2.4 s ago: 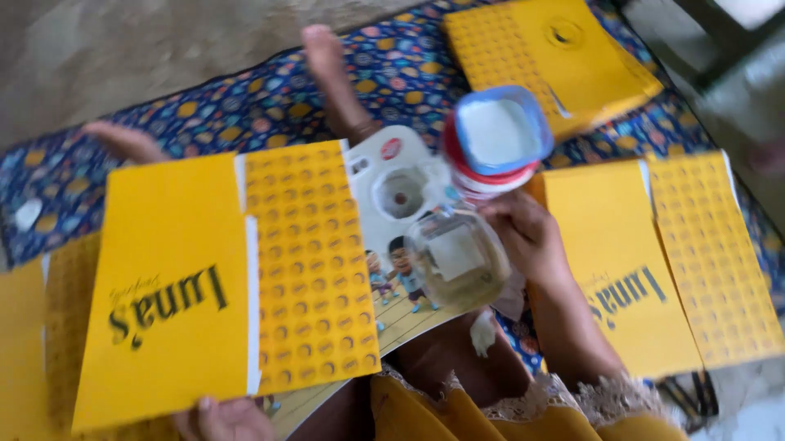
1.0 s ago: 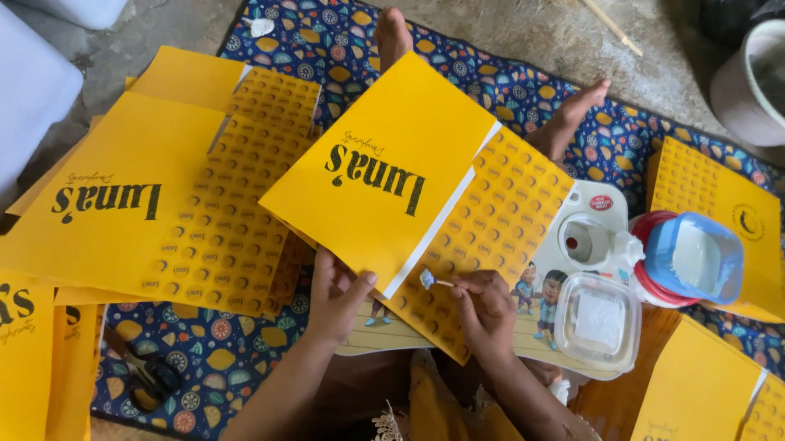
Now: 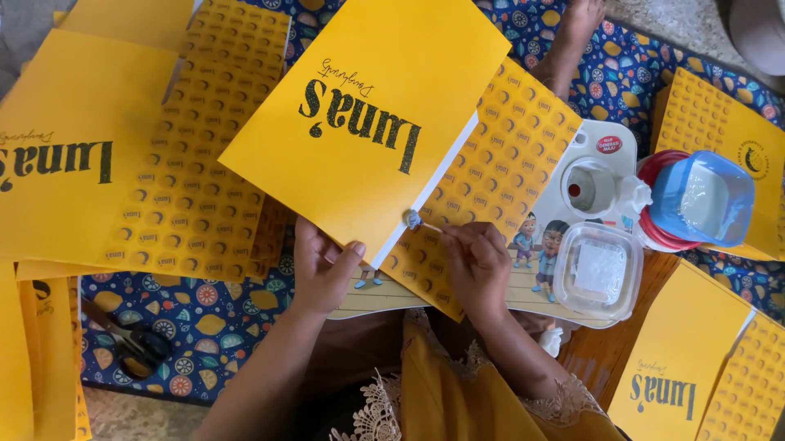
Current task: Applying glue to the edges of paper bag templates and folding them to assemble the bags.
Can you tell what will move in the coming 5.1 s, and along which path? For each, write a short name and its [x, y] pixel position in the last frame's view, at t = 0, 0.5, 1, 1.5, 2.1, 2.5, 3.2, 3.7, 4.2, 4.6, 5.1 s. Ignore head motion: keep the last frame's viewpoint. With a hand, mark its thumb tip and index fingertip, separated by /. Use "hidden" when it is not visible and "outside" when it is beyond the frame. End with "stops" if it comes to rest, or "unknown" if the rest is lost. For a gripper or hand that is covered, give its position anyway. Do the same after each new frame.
yellow Luna's paper bag template: [402, 147] [398, 146] [400, 145] [390, 151] [387, 160] [391, 161] [398, 161] stops
glue applicator stick with blue tip: [428, 225] [427, 224] [382, 287] [395, 275] [393, 274] [399, 274] [419, 249] [370, 298] [371, 289] [395, 270] [460, 199]
left hand: [357, 249]/[333, 202] [357, 249]/[333, 203] [363, 246]/[336, 199] [368, 242]/[338, 204] [363, 241]/[331, 206] [352, 244]/[318, 199] [350, 244]/[320, 195] [349, 243]/[314, 190] [348, 245]/[316, 197] [346, 242]/[319, 196] [344, 245]/[312, 196]
right hand: [446, 232]/[454, 255] [449, 233]/[451, 246] [410, 285]/[403, 283] [423, 279]/[420, 281] [418, 282]/[420, 284] [427, 276]/[418, 275] [446, 256]/[445, 254] [400, 295]/[395, 295] [405, 288]/[397, 289] [427, 273]/[419, 269] [484, 210]/[481, 208]

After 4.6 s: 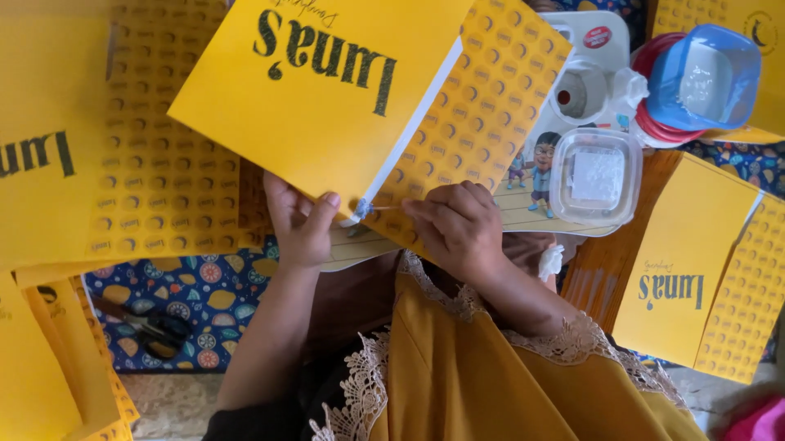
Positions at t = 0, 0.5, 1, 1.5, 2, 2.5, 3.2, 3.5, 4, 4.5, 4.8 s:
glue applicator stick with blue tip: [383, 208] [440, 122] [420, 153] [439, 123] [379, 234] [433, 143] [428, 144] [445, 116] [457, 73] [488, 56] [481, 57]
right hand: [416, 206]/[408, 203] [468, 129]/[463, 127] [451, 158]/[446, 156] [468, 129]/[462, 130] [410, 230]/[405, 228] [461, 153]/[453, 150] [459, 148]/[452, 146] [475, 121]/[468, 119] [483, 73]/[481, 80] [516, 61]/[508, 69] [509, 62]/[504, 68]

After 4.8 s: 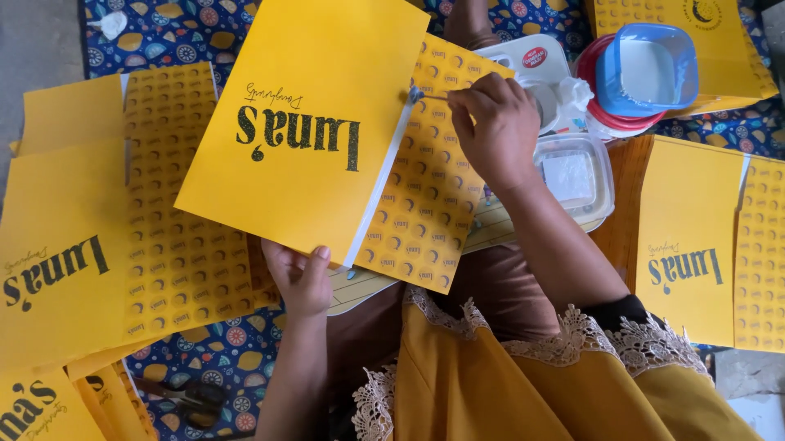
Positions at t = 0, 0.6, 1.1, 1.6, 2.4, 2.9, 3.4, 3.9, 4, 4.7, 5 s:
glue applicator stick with blue tip: [432, 97] [410, 158] [427, 107] [403, 184] [406, 182] [387, 225] [377, 249] [403, 196] [389, 217] [358, 274] [364, 271]
left hand: [322, 247]/[288, 211] [324, 248]/[277, 215] [323, 250]/[275, 217] [321, 251]/[277, 219] [322, 247]/[279, 218] [323, 247]/[279, 212] [321, 246]/[275, 215] [325, 246]/[279, 215] [324, 243]/[278, 208] [323, 244]/[274, 209] [323, 239]/[270, 202]
right hand: [456, 96]/[454, 101] [438, 159]/[435, 161] [452, 109]/[447, 110] [431, 186]/[426, 188] [434, 181]/[430, 182] [413, 225]/[408, 224] [406, 243]/[402, 245] [431, 196]/[428, 196] [417, 213]/[413, 215] [376, 265]/[382, 267] [388, 265]/[388, 263]

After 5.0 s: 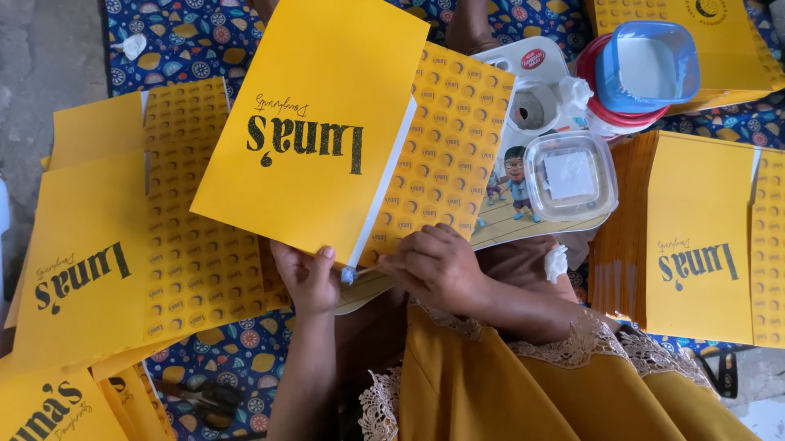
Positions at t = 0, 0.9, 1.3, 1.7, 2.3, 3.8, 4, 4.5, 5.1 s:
yellow Luna's paper bag template: [353, 146] [351, 147] [350, 147] [351, 147] [351, 148] [371, 132] [366, 136] [373, 139] [365, 141]
glue applicator stick with blue tip: [364, 271] [414, 152] [418, 140] [420, 131] [426, 120] [579, 164] [561, 165] [557, 175] [561, 175]
left hand: [327, 242]/[275, 208] [326, 250]/[286, 221] [327, 252]/[284, 223] [326, 249]/[278, 218] [325, 252]/[283, 222] [318, 247]/[294, 209] [303, 249]/[276, 211] [316, 235]/[281, 202] [303, 244]/[277, 211]
right hand: [387, 265]/[388, 263] [440, 154]/[436, 152] [444, 143]/[438, 142] [444, 133]/[441, 133] [449, 126]/[448, 123] [622, 167]/[625, 162] [601, 164]/[599, 156] [588, 174]/[584, 160] [577, 174]/[580, 163]

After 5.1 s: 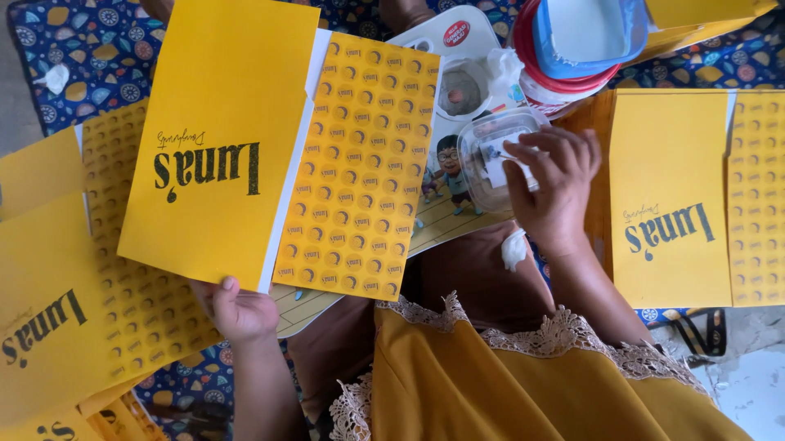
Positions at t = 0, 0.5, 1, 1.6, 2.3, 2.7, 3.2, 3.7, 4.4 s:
yellow Luna's paper bag template: [282, 154] [267, 176] [237, 201] [216, 224] [201, 222] [196, 236] [193, 242] [200, 243] [229, 226]
left hand: [229, 274]/[196, 245] [226, 273]/[180, 244] [211, 274]/[186, 249] [228, 285]/[193, 259] [223, 289]/[203, 253] [226, 289]/[198, 258] [224, 290]/[192, 264] [236, 291]/[192, 263] [247, 284]/[208, 255]
right hand: [507, 160]/[506, 149] [282, 265]/[284, 229] [285, 304]/[270, 266] [271, 306]/[277, 291] [263, 347]/[274, 343] [264, 331]/[257, 345] [270, 341]/[244, 333] [263, 323]/[246, 324] [304, 324]/[281, 267]

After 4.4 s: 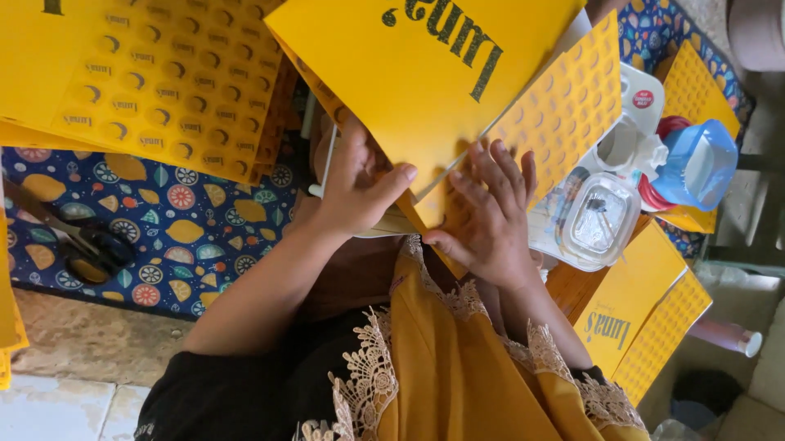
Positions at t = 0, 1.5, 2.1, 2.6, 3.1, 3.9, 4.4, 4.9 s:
yellow Luna's paper bag template: [451, 93] [423, 72] [478, 94] [483, 90] [466, 76] [460, 77] [458, 80] [452, 88]
left hand: [415, 163]/[401, 101] [327, 121]/[326, 74] [394, 126]/[384, 55] [393, 152]/[383, 81] [382, 133]/[358, 60] [377, 131]/[349, 62] [376, 139]/[350, 64] [370, 137]/[349, 64]
right hand: [416, 240]/[449, 173] [503, 176]/[541, 124] [490, 219]/[502, 191] [426, 222]/[438, 159] [407, 207]/[410, 148] [407, 204]/[417, 139] [415, 200]/[426, 130] [416, 199]/[428, 129]

